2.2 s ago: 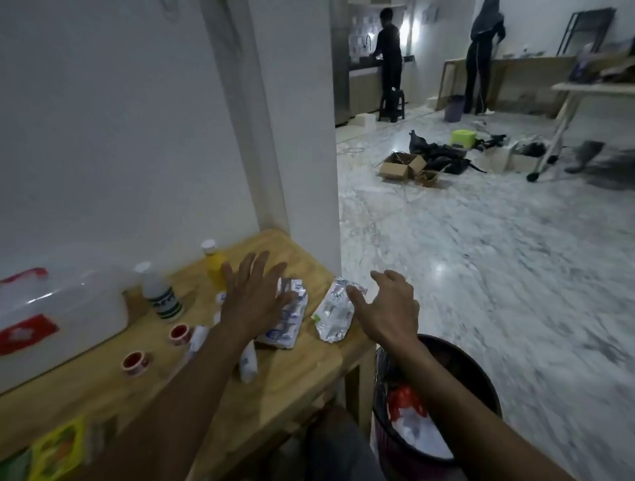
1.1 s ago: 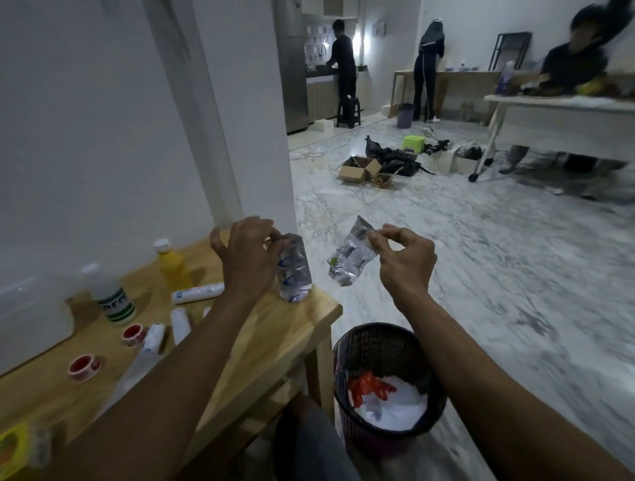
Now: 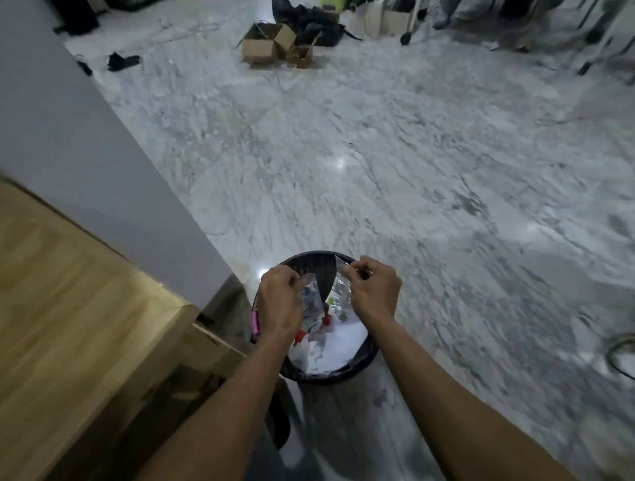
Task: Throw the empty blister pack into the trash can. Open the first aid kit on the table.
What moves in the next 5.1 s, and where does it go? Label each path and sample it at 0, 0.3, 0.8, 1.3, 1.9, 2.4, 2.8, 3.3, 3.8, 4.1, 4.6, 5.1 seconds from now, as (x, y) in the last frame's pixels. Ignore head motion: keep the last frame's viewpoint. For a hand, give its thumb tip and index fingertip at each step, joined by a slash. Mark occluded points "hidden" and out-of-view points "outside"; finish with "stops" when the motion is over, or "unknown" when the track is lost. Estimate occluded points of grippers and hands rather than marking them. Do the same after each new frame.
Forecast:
blue-printed blister pack: (311, 301) (313, 308) (323, 337) (323, 337) (323, 337) hidden hidden hidden hidden hidden hidden hidden
silver foil blister pack: (339, 295) (335, 306) (339, 337) (339, 337) (339, 337) hidden hidden hidden hidden hidden hidden hidden
left hand: (297, 282)/(297, 288) (310, 279)/(297, 270) (306, 270)/(282, 249) (303, 219)/(263, 180) unknown
right hand: (345, 265)/(349, 274) (335, 269)/(349, 263) (337, 259)/(355, 253) (355, 205)/(371, 188) unknown

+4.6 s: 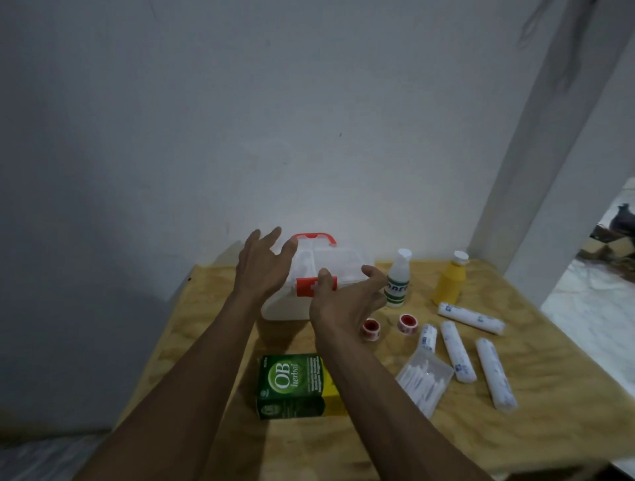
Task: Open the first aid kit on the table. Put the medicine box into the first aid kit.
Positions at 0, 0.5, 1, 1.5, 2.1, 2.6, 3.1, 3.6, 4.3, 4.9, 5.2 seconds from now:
first aid kit with clear lid: (314, 279) (312, 279) (312, 279) (318, 270) (315, 253) stops
green and yellow medicine box: (306, 386) (306, 386) (306, 386) (306, 386) (306, 386) (306, 386) (306, 386) (309, 382) (352, 324) (345, 256) (329, 267)
left hand: (292, 237)/(276, 224) (291, 236)/(275, 224) (289, 235)/(271, 224) (279, 227)/(249, 228) (303, 265)/(277, 243) (302, 268)/(277, 246) (301, 267)/(275, 249) (304, 261)/(294, 245) stops
right hand: (324, 269)/(363, 264) (320, 268)/(330, 262) (318, 269)/(325, 265) (322, 198)/(327, 192) (314, 150)/(323, 139) (320, 157)/(321, 153) (338, 182)/(341, 166) (327, 382)/(318, 340) (370, 339)/(362, 286) (352, 253)/(349, 229) (329, 269)/(329, 248)

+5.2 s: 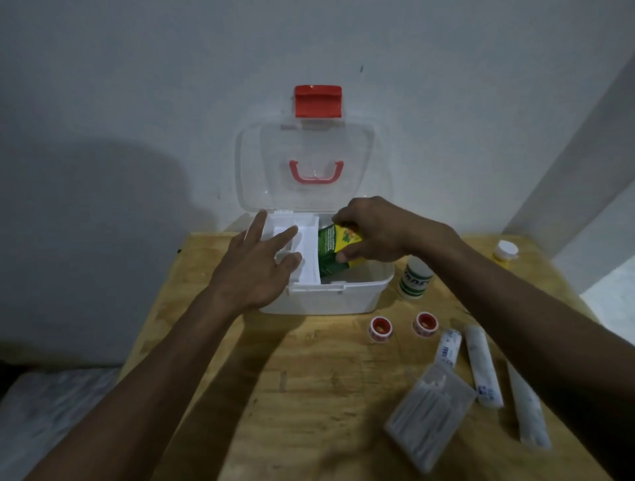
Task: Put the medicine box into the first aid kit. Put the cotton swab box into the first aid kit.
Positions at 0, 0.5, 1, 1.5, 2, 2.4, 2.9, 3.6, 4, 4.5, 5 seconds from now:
green and yellow medicine box: (337, 249) (333, 262) (333, 265) (328, 269) (328, 272) stops
clear cotton swab box: (431, 416) (431, 416) (431, 416) (431, 416) (431, 416) (431, 416) (431, 416) (431, 416) (434, 426) (426, 407) (403, 283)
left hand: (299, 248)/(296, 221) (298, 248)/(295, 222) (299, 248)/(296, 222) (299, 248)/(296, 222) (298, 247)/(295, 223) (299, 246)/(294, 221) (298, 247)/(294, 221) (302, 252)/(304, 238) (300, 251)/(296, 227) stops
right hand: (336, 257)/(338, 227) (339, 275)/(322, 240) (341, 248)/(325, 217) (327, 252)/(319, 199) (312, 237)/(315, 204) (303, 232)/(314, 202) (303, 231)/(311, 203) (329, 229)/(328, 201) (439, 401)/(419, 349) (452, 437)/(422, 372) (417, 316)/(420, 242)

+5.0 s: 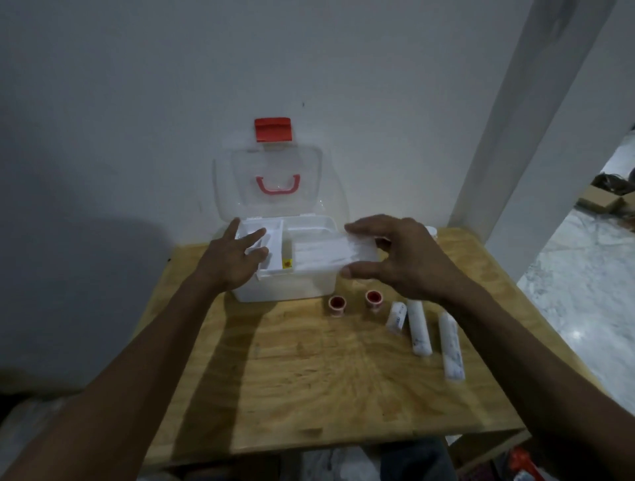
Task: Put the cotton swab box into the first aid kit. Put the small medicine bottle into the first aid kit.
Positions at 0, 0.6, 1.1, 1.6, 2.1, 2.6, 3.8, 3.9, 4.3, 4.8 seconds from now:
clear cotton swab box: (334, 254) (307, 235) (301, 242) (296, 245) (294, 250) hidden (310, 252) stops
left hand: (266, 244)/(264, 227) (263, 243)/(266, 238) (264, 244)/(266, 229) (264, 243)/(264, 227) (266, 244)/(263, 225) (266, 243)/(265, 225) (277, 249)/(261, 233) (302, 278)/(290, 263) (346, 307)/(342, 304) (343, 313)/(339, 307)
right hand: (342, 274)/(346, 224) (309, 246)/(311, 209) (297, 256)/(299, 227) (298, 250)/(296, 232) (283, 227)/(286, 208) (276, 233)/(284, 207) (413, 252)/(409, 244) (413, 277)/(413, 268) (374, 297)/(377, 290) (373, 301)/(376, 299)

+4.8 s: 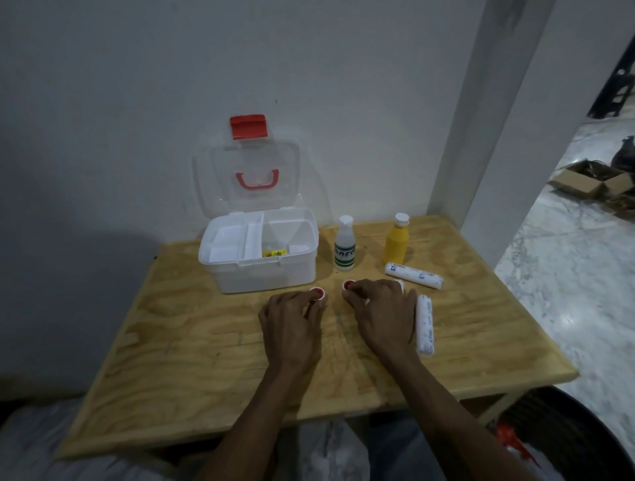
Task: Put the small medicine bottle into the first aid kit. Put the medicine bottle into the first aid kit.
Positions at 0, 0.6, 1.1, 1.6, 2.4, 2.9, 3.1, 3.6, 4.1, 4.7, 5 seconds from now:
small red and white tape roll: (316, 295) (260, 276) (206, 219) (220, 232) (225, 235) (220, 234) stops
small red and white tape roll: (349, 287) (315, 253) (237, 209) (233, 225) stops
white bottle with green label: (344, 244) (344, 244) (344, 244) (344, 244) (344, 244) (344, 244) (344, 244) (352, 243) (352, 244) (329, 208) (269, 201)
yellow bottle with white cap: (397, 240) (397, 240) (397, 240) (397, 240) (397, 240) (397, 240) (397, 240) (395, 239) (394, 239) (375, 199) (314, 194)
left hand: (320, 297)/(318, 292) (258, 284)/(258, 276) (208, 220)/(207, 219) (222, 230)/(215, 229) (221, 227)/(218, 228) (266, 203)/(258, 195) (331, 212)/(320, 199) (355, 224)/(346, 214) (353, 226)/(350, 218) (319, 177)/(308, 166) (261, 163)/(253, 157)
right hand: (349, 285)/(353, 284) (307, 256)/(311, 253) (227, 205)/(232, 207) (228, 220)/(232, 220) (228, 222)/(232, 220) (332, 202)/(333, 192) (400, 202)/(405, 192) (400, 219)/(408, 208) (398, 223)/(403, 214) (382, 171)/(388, 160) (317, 162)/(323, 151)

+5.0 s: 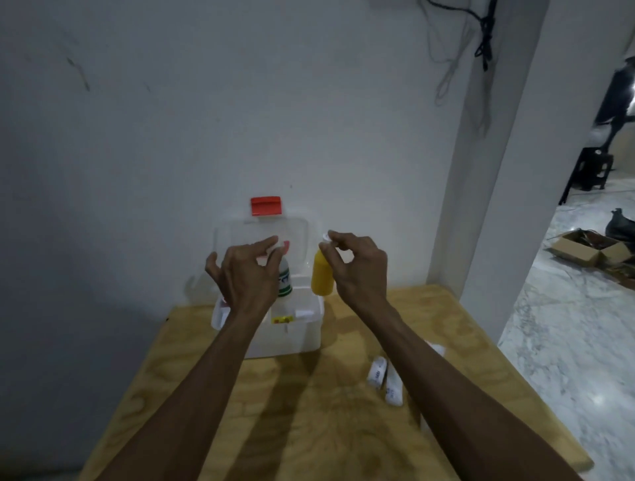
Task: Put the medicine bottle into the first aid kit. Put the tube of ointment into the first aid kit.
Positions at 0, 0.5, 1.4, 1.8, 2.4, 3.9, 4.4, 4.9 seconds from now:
white bottle with green label: (283, 275) (291, 285) (295, 299) (296, 301) (296, 301) (296, 301) hidden hidden
yellow bottle with white cap: (322, 270) (309, 289) (309, 306) stops
short white wrapped roll: (377, 372) (377, 372) (377, 372) (377, 372) (377, 372) (303, 325) (222, 305) (239, 313)
long white wrapped roll: (394, 385) (394, 385) (394, 385) (394, 385) (394, 385) (358, 325) (262, 289) (260, 295)
left hand: (277, 241)/(271, 235) (287, 256)/(281, 251) (296, 277)/(299, 269) (288, 281)/(296, 268) (360, 339)/(356, 323) (307, 338)/(303, 319) (227, 305)/(225, 294) (238, 309)/(239, 300)
right hand: (326, 243)/(331, 233) (310, 267)/(315, 258) (304, 292)/(308, 285) (318, 292)/(319, 281) (411, 343)/(413, 332) (358, 328)/(364, 315) (254, 287)/(268, 284) (253, 289)/(264, 284)

